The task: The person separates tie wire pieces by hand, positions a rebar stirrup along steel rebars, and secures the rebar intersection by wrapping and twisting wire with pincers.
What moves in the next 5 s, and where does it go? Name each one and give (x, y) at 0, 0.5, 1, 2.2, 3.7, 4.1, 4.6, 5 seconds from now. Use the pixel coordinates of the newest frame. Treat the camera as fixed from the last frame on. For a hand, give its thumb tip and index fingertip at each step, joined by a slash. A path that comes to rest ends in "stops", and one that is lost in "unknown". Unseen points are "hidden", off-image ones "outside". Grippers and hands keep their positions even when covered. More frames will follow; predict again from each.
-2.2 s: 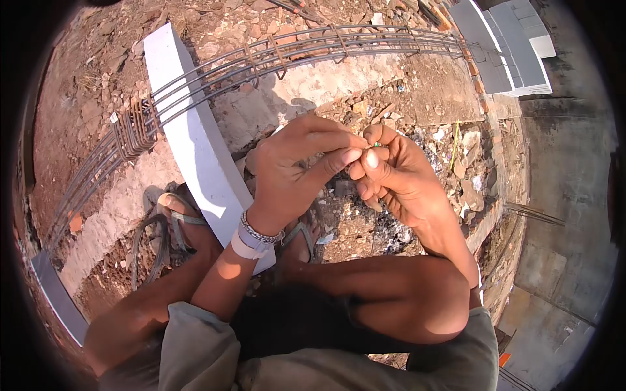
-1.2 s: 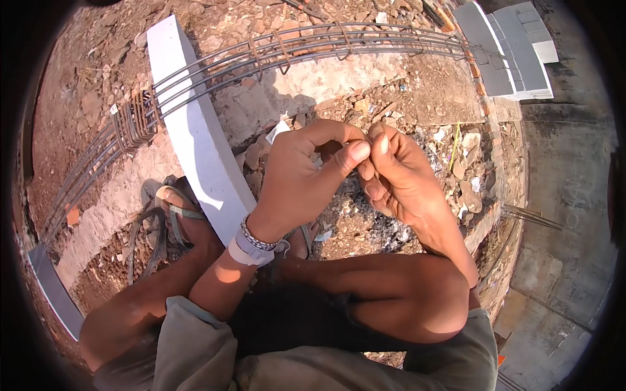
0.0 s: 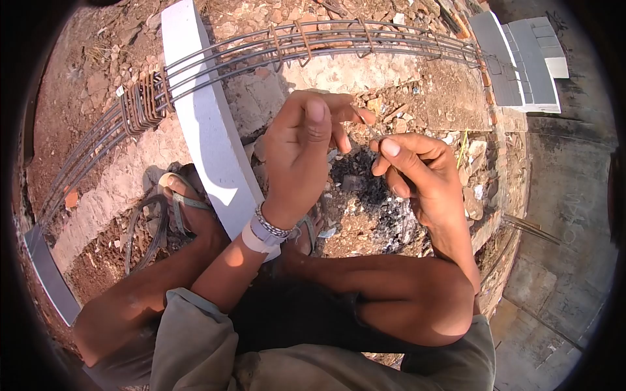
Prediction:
bunch of thin tie wire strands: (377, 147) (369, 148) (377, 155) (268, 75) (231, 63) (445, 55) (424, 33) (443, 57)
left hand: (325, 102)/(346, 102) (356, 121)/(351, 112) (365, 135)/(360, 115) unknown
right hand: (389, 143)/(375, 147) (378, 152)/(359, 151) (380, 146)/(358, 150) (391, 166)/(379, 157) (433, 274)/(410, 261) (476, 142)/(436, 82) (473, 146)/(460, 130) (454, 171)/(440, 161)

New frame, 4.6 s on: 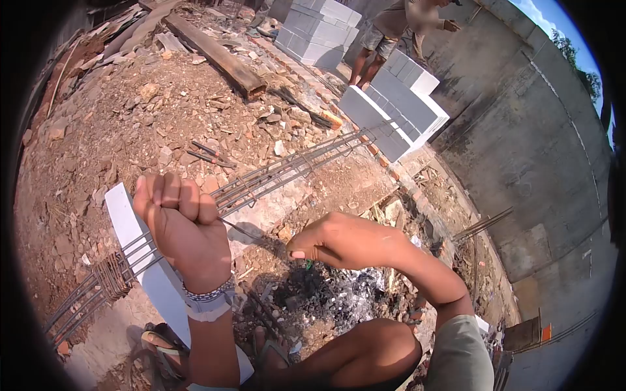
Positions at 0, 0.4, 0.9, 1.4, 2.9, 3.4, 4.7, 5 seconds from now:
bunch of thin tie wire strands: (230, 225) (244, 230) (218, 238) (270, 243) (218, 202) (228, 195) (218, 233) (215, 228)
left hand: (152, 175)/(161, 200) (156, 179)/(174, 203) (122, 180)/(144, 204) (168, 175)/(203, 223) (141, 156)/(152, 175) (131, 150)/(152, 158) (169, 199)/(187, 224) (165, 202)/(180, 218)
right hand: (301, 253)/(297, 245) (299, 272)/(294, 270) (303, 292)/(298, 286) (314, 244)/(316, 243) (355, 216)/(347, 253) (333, 222)/(342, 249) (326, 291)/(335, 302) (335, 259)/(326, 248)

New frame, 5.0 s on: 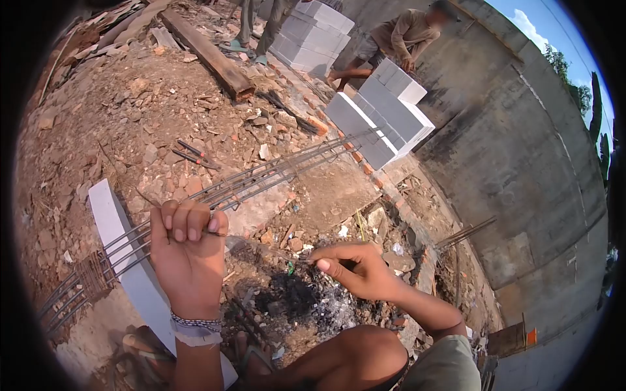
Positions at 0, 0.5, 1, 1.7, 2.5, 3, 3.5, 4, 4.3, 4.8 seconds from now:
bunch of thin tie wire strands: (201, 230) (211, 247) (247, 236) (191, 228) (228, 220) (168, 216) (223, 209) (199, 225) (177, 225) (197, 228)
left hand: (150, 200)/(165, 217) (179, 219)/(211, 258) (226, 231)/(266, 282) (167, 218)/(210, 255) (210, 225)/(250, 273) (129, 193)/(162, 229) (232, 214)/(254, 239) (173, 195)/(192, 230) (140, 194)/(168, 236) (158, 202)/(189, 243)
right hand: (322, 264)/(312, 253) (358, 212)/(355, 218) (364, 176)/(362, 176) (357, 329)/(348, 331) (357, 216)/(344, 208) (343, 263)/(345, 286) (310, 261)/(314, 279) (393, 244)/(372, 245) (349, 298)/(338, 295) (388, 168)/(366, 164)

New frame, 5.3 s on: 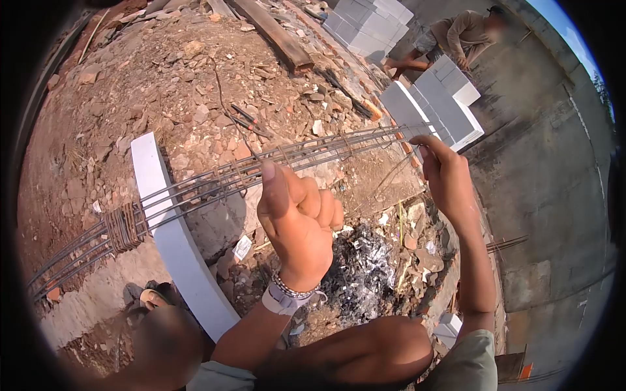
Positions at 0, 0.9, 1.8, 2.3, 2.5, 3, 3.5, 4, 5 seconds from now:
bunch of thin tie wire strands: (289, 191) (283, 194) (268, 155) (257, 165) (251, 178) (255, 173) (265, 175) (243, 171) (247, 174)
left hand: (257, 158)/(284, 208) (245, 169)/(277, 212) (247, 163)/(276, 208) (230, 159)/(264, 200) (219, 158)/(250, 198) (234, 169)/(268, 216) (255, 175)/(279, 217) (230, 150)/(242, 179) (246, 175)/(262, 206)
right hand: (425, 152)/(417, 146) (406, 174)/(402, 170) (387, 204)/(382, 203) (371, 273)/(367, 271) (415, 199)/(402, 205) (417, 192)/(406, 189) (397, 202)/(396, 198) (389, 291)/(384, 298) (354, 267)/(348, 262)

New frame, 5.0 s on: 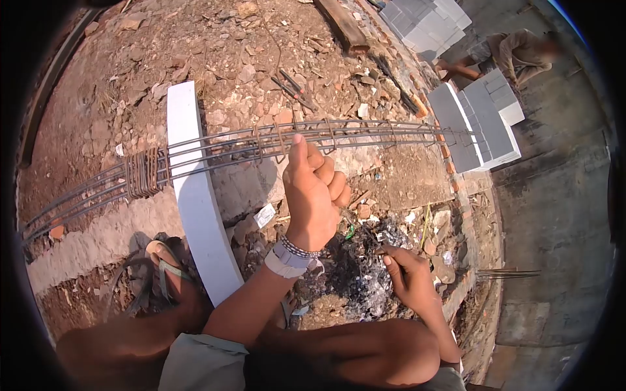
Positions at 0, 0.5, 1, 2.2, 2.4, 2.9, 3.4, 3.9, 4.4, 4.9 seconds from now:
bunch of thin tie wire strands: (295, 135) (305, 131) (327, 145) (308, 131) (308, 140) (345, 136) (345, 135) (328, 117) (332, 115) (303, 111)
left hand: (297, 135)/(308, 172) (307, 124)/(318, 173) (331, 140)/(340, 188) (310, 122)/(318, 166) (315, 134)/(319, 176) (346, 139)/(349, 180) (344, 136)/(350, 180) (330, 116)/(335, 164) (331, 114)/(334, 165) (311, 117)/(310, 160)
right hand: (385, 260)/(380, 253) (381, 295)/(369, 291) (423, 190)/(408, 195) (385, 238)/(381, 230) (450, 259)/(427, 266) (427, 198)/(416, 200) (381, 234)/(378, 229) (364, 241)/(360, 245) (371, 230)/(362, 236) (415, 218)/(406, 219)

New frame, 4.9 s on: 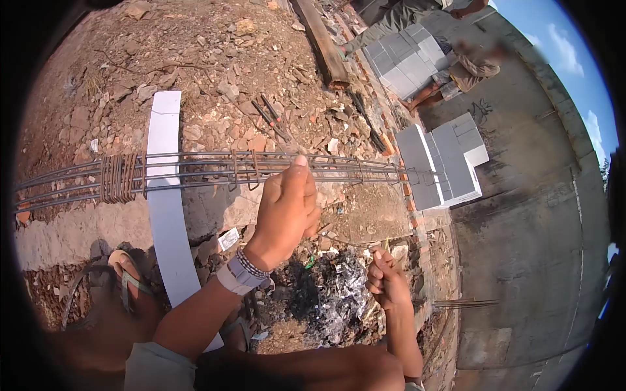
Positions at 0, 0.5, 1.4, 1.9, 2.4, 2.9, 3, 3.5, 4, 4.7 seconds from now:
bunch of thin tie wire strands: (289, 147) (302, 133) (311, 168) (302, 153) (301, 171) (316, 158) (319, 159) (321, 173) (316, 160) (312, 194)
left hand: (302, 157)/(295, 196) (293, 104)/(308, 134) (317, 171)/(310, 205) (306, 161)/(300, 201) (317, 174)/(315, 218) (327, 158)/(322, 198) (320, 152)/(316, 192) (325, 170)/(322, 204) (323, 150)/(323, 185) (308, 205)/(311, 233)
right hand: (380, 254)/(370, 254) (331, 290)/(324, 290) (312, 266)/(312, 268) (378, 242)/(358, 244) (331, 247)/(327, 246) (316, 281)/(319, 281) (355, 304)/(345, 311) (375, 279)/(356, 288) (328, 281)/(325, 284) (315, 285)/(321, 286)

